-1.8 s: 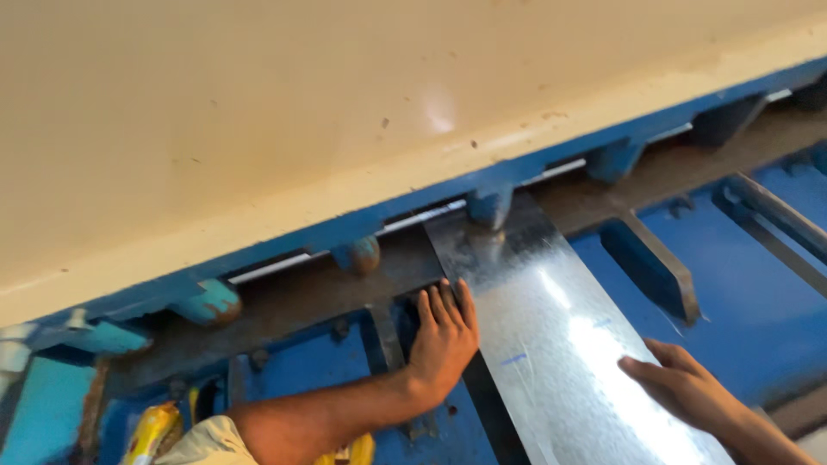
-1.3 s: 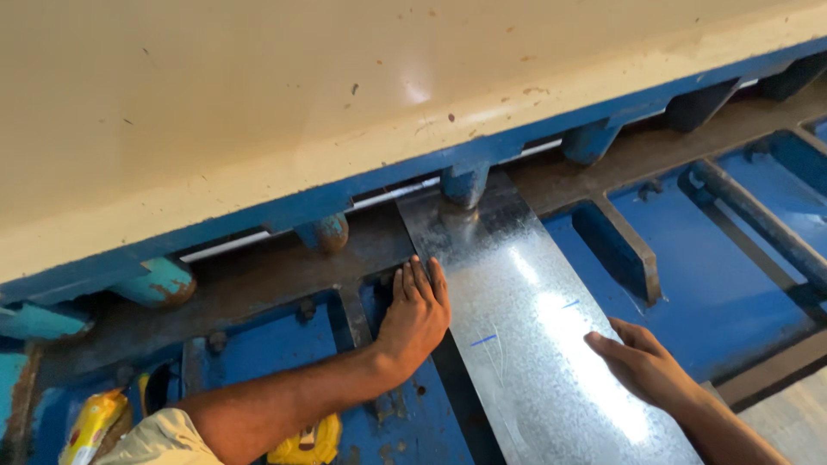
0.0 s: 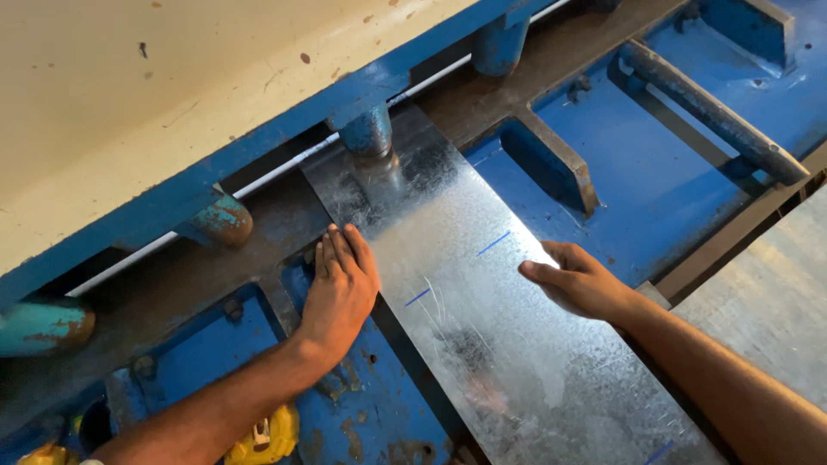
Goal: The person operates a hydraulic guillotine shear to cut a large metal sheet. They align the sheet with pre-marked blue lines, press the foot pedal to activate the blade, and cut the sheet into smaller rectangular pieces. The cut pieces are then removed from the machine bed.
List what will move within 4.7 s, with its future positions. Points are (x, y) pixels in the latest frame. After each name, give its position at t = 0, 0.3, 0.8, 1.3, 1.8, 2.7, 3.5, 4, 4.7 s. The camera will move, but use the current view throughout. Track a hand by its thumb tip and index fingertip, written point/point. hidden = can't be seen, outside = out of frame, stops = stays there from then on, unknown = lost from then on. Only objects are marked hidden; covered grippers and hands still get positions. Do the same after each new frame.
galvanized metal sheet with blue marks: (498, 310) (491, 303) (495, 295) (493, 311) (501, 311) (502, 314) (510, 310) (476, 317) (488, 303)
left hand: (351, 259)/(344, 226) (353, 259)/(343, 226) (356, 269)/(355, 236) (355, 278)/(358, 237) (338, 279)/(361, 237) (292, 254)/(305, 245) (304, 298)/(312, 274) (366, 319)/(395, 296) (359, 248)/(357, 243)
right hand: (530, 266)/(533, 252) (533, 262)/(526, 262) (532, 258)/(537, 272) (521, 261)/(532, 279) (522, 260)/(539, 280) (520, 259)/(545, 283) (521, 246)/(544, 271) (551, 247)/(556, 241) (529, 254)/(531, 237)

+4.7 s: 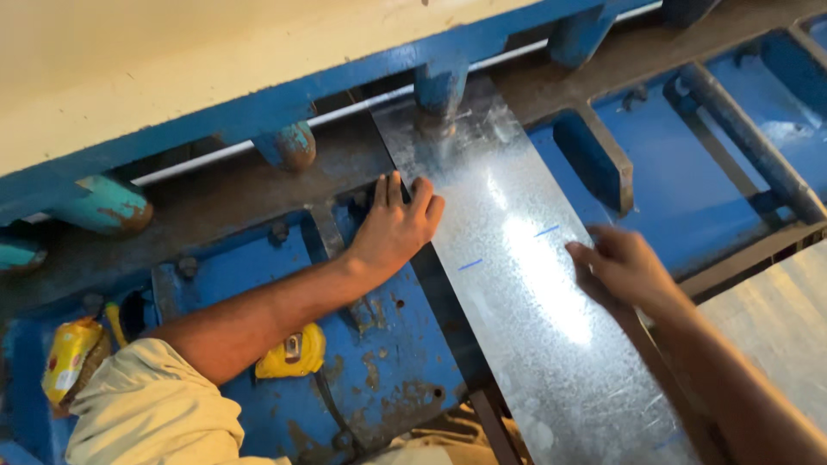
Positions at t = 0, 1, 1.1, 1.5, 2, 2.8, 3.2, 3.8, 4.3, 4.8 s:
left hand: (417, 202)/(418, 196) (412, 201)/(416, 190) (412, 199)/(416, 188) (415, 198)/(418, 189) (418, 198)/(416, 192) (417, 206)/(415, 189) (418, 219)/(418, 197) (413, 217)/(421, 194) (412, 216)/(422, 183) (419, 208)/(421, 186)
right hand: (574, 240)/(575, 227) (580, 257)/(577, 228) (578, 258)/(578, 229) (578, 257)/(576, 215) (578, 257)/(575, 215) (578, 257)/(576, 219) (578, 257)/(574, 220) (579, 255)/(577, 214) (573, 251)/(591, 200) (569, 220)/(584, 175)

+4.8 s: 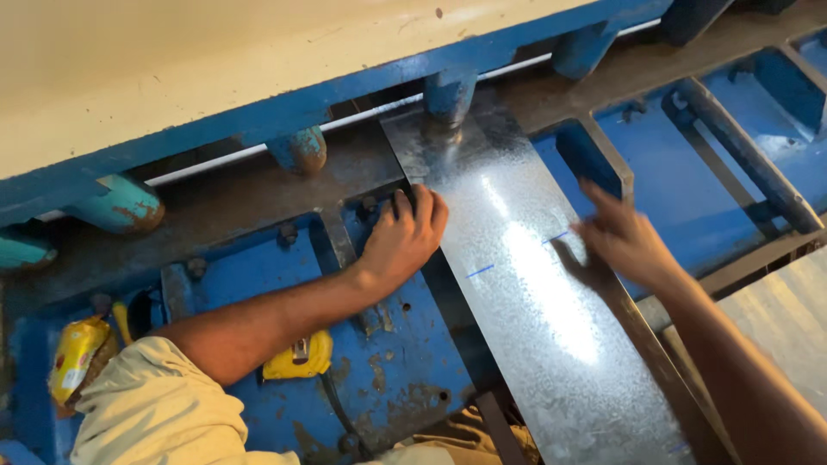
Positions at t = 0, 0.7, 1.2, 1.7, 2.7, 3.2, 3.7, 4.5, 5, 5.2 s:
left hand: (425, 213)/(427, 190) (417, 210)/(417, 172) (414, 210)/(415, 173) (412, 211)/(414, 174) (411, 204)/(413, 170) (410, 204)/(414, 170) (411, 203)/(414, 169) (423, 227)/(429, 198) stops
right hand: (574, 226)/(588, 182) (583, 261)/(589, 230) (582, 267)/(588, 230) (589, 269)/(587, 226) (582, 266)/(584, 223) (588, 263)/(589, 222) (584, 263)/(586, 223) (582, 267)/(582, 222) (575, 270)/(586, 222) (575, 264)/(591, 213)

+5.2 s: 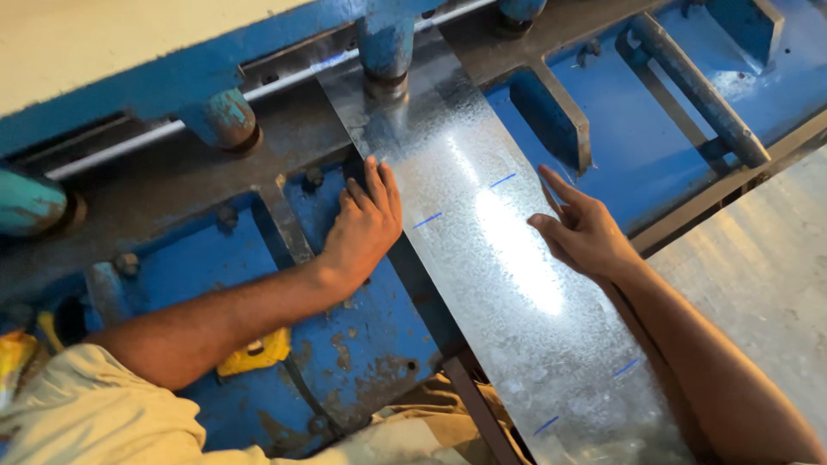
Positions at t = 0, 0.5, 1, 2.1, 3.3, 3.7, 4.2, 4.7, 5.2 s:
galvanized metal sheet with blue marks: (495, 252) (500, 237) (486, 215) (480, 229) (478, 234) (479, 234) (477, 233) (473, 230) (473, 224)
left hand: (373, 197)/(380, 164) (408, 237)/(412, 215) (424, 254)/(433, 233) (369, 188)/(369, 143) (357, 175)/(352, 129) (356, 174)/(352, 129) (355, 174)/(353, 130) (356, 177)/(353, 130) (368, 198)/(366, 160)
right hand: (531, 219)/(545, 164) (532, 196)/(559, 133) (518, 147)/(538, 83) (567, 217)/(561, 218) (554, 218)/(552, 237) (554, 219)/(559, 248) (551, 218)/(557, 248) stops

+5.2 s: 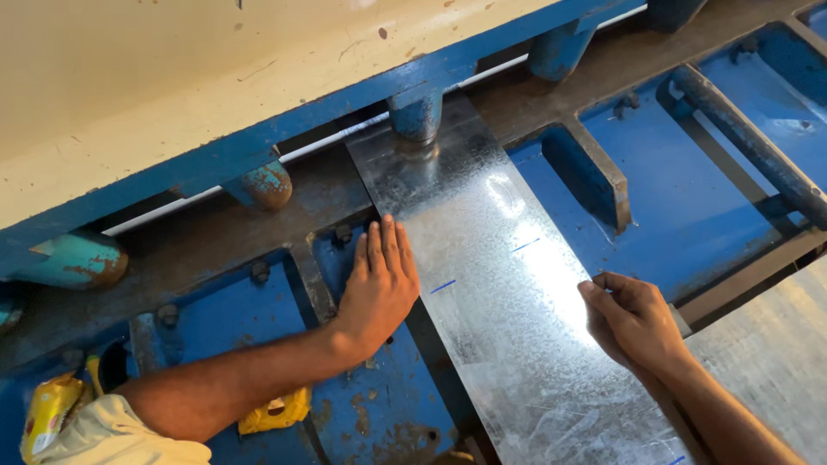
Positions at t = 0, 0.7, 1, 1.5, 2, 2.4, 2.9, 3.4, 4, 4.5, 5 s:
galvanized metal sheet with blue marks: (501, 287) (503, 288) (505, 294) (506, 292) (457, 218) (441, 208) (452, 207) stops
left hand: (396, 259)/(395, 223) (399, 247)/(401, 217) (397, 252)/(400, 225) (394, 262)/(401, 229) (399, 262)/(409, 222) (403, 254)/(401, 215) (394, 238)/(393, 196) stops
right hand: (586, 283)/(589, 307) (591, 278)/(597, 301) (588, 282)/(601, 310) (589, 279)/(605, 313) (516, 176)/(535, 136) (534, 280)/(523, 237) (555, 260)/(547, 223) (552, 255)/(543, 219) stops

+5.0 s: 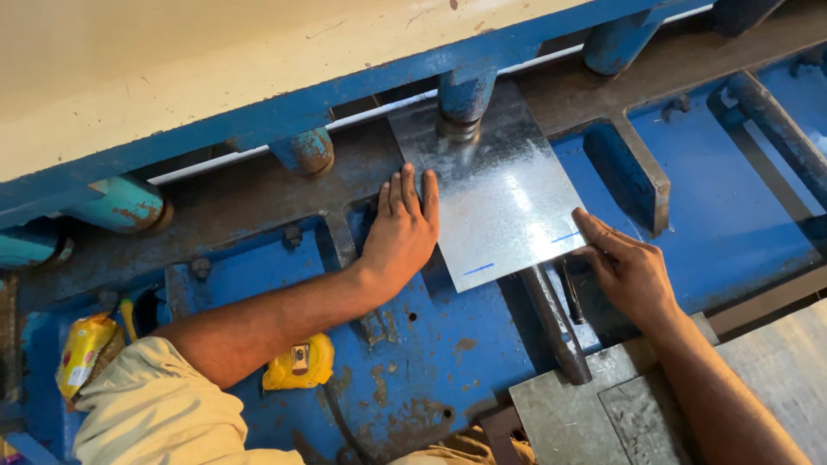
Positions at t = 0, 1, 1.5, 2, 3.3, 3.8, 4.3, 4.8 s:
galvanized metal sheet with blue marks: (487, 187) (488, 187) (525, 244) (495, 258) (498, 193) (495, 176) stops
left hand: (421, 212)/(425, 171) (423, 215)/(427, 173) (439, 230)/(446, 185) (465, 327)/(485, 306) (430, 207)/(446, 178) (427, 208)/(440, 170) stops
right hand: (583, 250)/(580, 210) (588, 250)/(584, 209) (519, 400)/(536, 347) (589, 312)/(604, 277) (578, 266)/(575, 227) (572, 244)/(576, 204) stops

